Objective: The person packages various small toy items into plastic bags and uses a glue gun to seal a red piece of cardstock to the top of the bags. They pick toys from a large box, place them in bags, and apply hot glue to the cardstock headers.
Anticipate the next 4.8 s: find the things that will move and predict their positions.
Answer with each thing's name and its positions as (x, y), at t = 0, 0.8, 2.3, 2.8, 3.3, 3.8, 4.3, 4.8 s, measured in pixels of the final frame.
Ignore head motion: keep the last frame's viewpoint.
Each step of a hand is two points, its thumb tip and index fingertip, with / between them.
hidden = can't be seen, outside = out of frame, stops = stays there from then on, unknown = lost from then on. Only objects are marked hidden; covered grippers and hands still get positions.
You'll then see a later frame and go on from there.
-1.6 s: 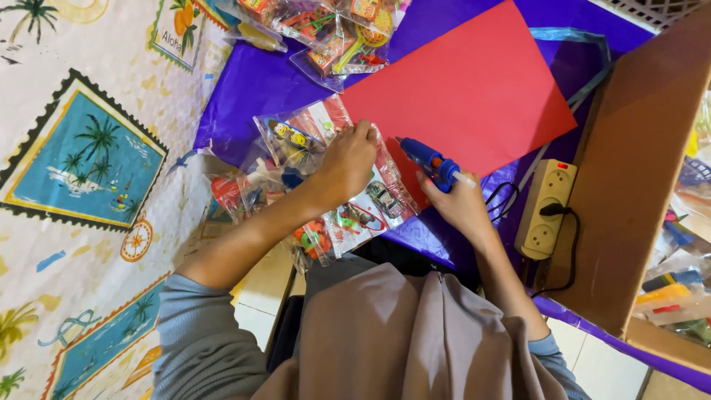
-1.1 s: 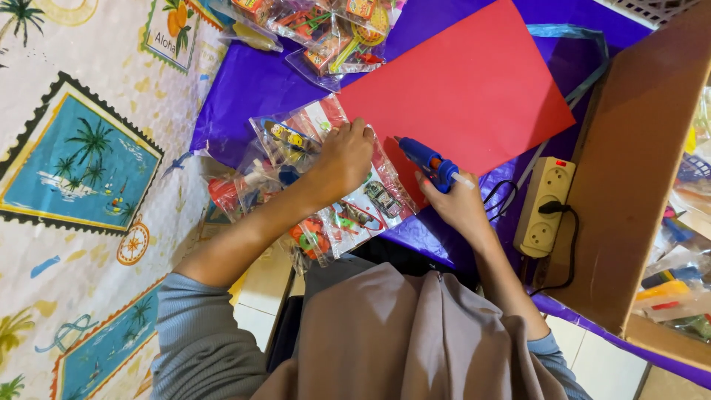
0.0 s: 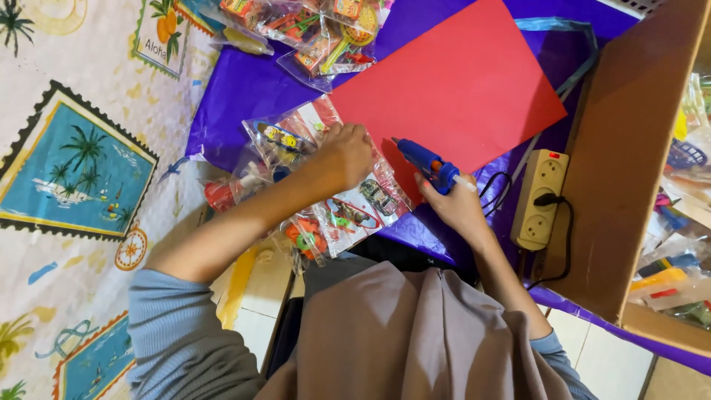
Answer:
blue hot glue gun: (432, 168) (431, 168) (404, 160) (404, 157) (435, 161) (445, 169) (447, 166) (418, 168)
left hand: (373, 160)/(367, 141) (380, 167)/(366, 156) (373, 129)/(358, 136) (371, 131)/(358, 137) (377, 149)/(370, 140) (380, 168)/(369, 138) (382, 168)/(371, 148) (376, 142)/(367, 144)
right hand: (421, 184)/(431, 189) (411, 179)/(419, 181) (398, 176)/(410, 175) (399, 178)/(417, 183) (424, 182)/(434, 174) (435, 190)/(437, 176) (431, 186)/(439, 181) (410, 182)/(422, 185)

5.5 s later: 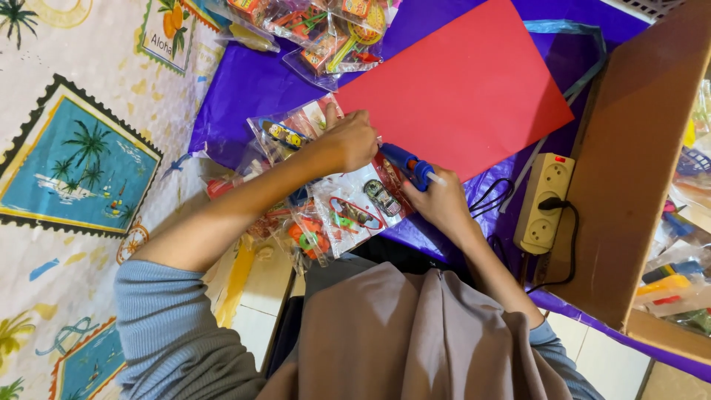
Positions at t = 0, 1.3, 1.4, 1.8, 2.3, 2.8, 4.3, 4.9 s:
blue hot glue gun: (411, 167) (446, 173) (443, 176) (450, 175) (451, 176) (444, 175) (415, 173) (446, 173)
left hand: (376, 146)/(366, 147) (382, 175)/(377, 139) (383, 180)/(377, 144) (383, 178)/(374, 149) (381, 156)/(384, 148) (382, 161)/(377, 156) (379, 146)/(371, 148) (382, 178)/(375, 166)
right hand: (404, 183)/(416, 178) (433, 192)/(446, 190) (430, 194)/(441, 190) (437, 193)/(443, 184) (439, 193)/(443, 175) (434, 192)/(440, 175) (409, 192)/(427, 198) (434, 191)/(447, 190)

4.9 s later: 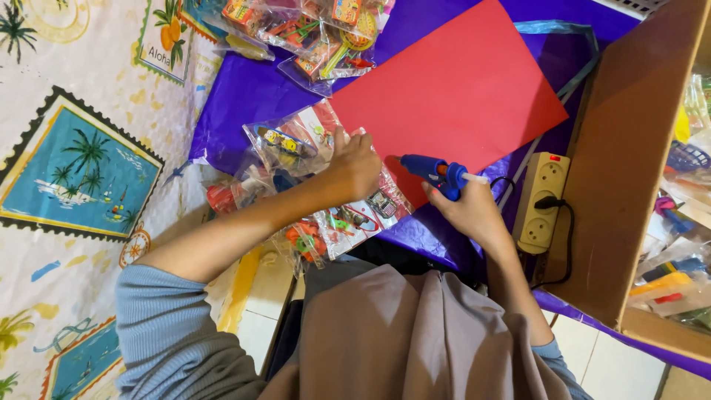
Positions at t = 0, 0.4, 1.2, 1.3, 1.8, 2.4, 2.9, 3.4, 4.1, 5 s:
blue hot glue gun: (438, 173) (444, 175) (419, 177) (417, 177) (409, 177) (408, 174) (439, 179) (441, 182) (443, 185) (413, 185)
left hand: (376, 180)/(369, 168) (376, 175)/(374, 165) (373, 155)/(366, 151) (372, 155)/(366, 152) (372, 154)/(367, 152) (371, 155)/(366, 153) (377, 168)/(371, 157) (377, 174)/(375, 171) (379, 170)/(376, 167) (371, 165)/(369, 161)
right hand: (426, 191)/(439, 190) (429, 191)/(438, 186) (416, 196)/(423, 187) (412, 194)/(419, 185) (406, 193)/(419, 193) (405, 192)/(422, 200) (428, 199)/(437, 192) (429, 197)/(436, 192) (429, 202)/(435, 198) (406, 202)/(417, 197)

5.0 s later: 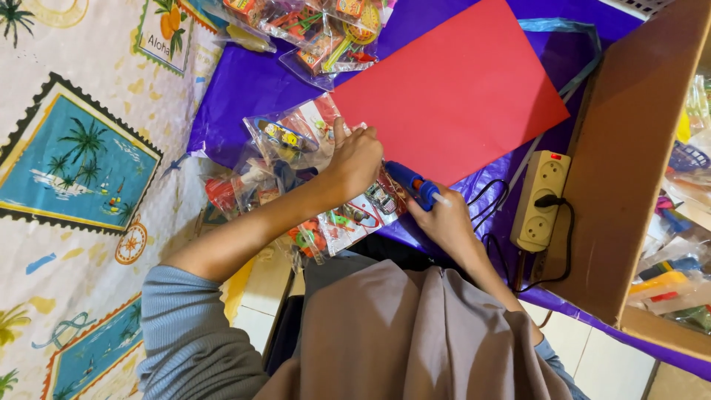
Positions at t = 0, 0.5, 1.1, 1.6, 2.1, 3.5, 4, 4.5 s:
blue hot glue gun: (414, 184) (413, 184) (413, 183) (411, 182) (444, 183) (434, 195) (422, 188) (422, 189)
right hand: (408, 201)/(418, 196) (407, 200)/(421, 202) (408, 201)/(424, 206) (404, 199)/(424, 204) (436, 205)/(441, 186) (423, 208)/(435, 200) (409, 201)/(424, 191) (411, 203)/(428, 195)

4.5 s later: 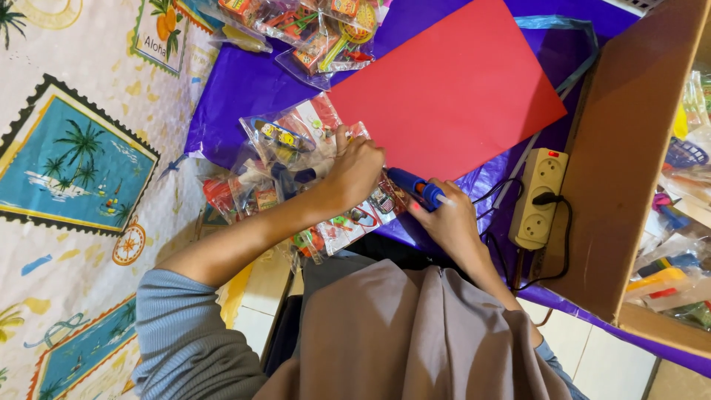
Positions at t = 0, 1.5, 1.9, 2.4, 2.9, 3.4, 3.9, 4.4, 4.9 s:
blue hot glue gun: (419, 188) (437, 190) (431, 196) (431, 195) (425, 193) (422, 192) (420, 195) (443, 184) (445, 179)
left hand: (374, 170)/(376, 165) (378, 176)/(384, 173) (380, 172)/(378, 167) (384, 173)/(382, 168) (381, 174)/(382, 170) (379, 174)/(381, 170) (375, 174)/(379, 172) (385, 182)/(386, 180) (392, 181)/(390, 176)
right hand: (408, 202)/(425, 193) (425, 205)/(437, 197) (421, 211)/(432, 202) (419, 209)/(433, 203) (416, 208)/(428, 199) (415, 207)/(428, 196) (415, 211)/(428, 201) (432, 198)/(446, 192) (434, 197)/(446, 184)

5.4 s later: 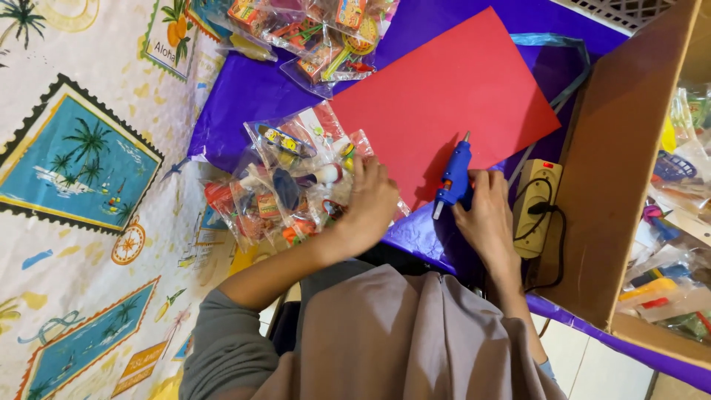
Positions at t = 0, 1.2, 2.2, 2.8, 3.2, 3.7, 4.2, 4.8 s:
blue hot glue gun: (455, 176) (457, 165) (506, 195) (460, 171) (454, 166) (456, 179) stops
left hand: (394, 193)/(385, 189) (361, 160)/(365, 153) (442, 187)/(446, 206) (379, 163)/(371, 154) (368, 169)/(370, 163) (365, 163)/(366, 157) (364, 172)/(368, 158) (378, 181)/(381, 171)
right hand: (454, 202)/(468, 181) (426, 200)/(433, 172) (485, 229)/(498, 193) (456, 201)/(472, 175) (451, 199)/(456, 166) (389, 188)/(381, 168) (380, 176)/(388, 182) (391, 175)/(392, 175)

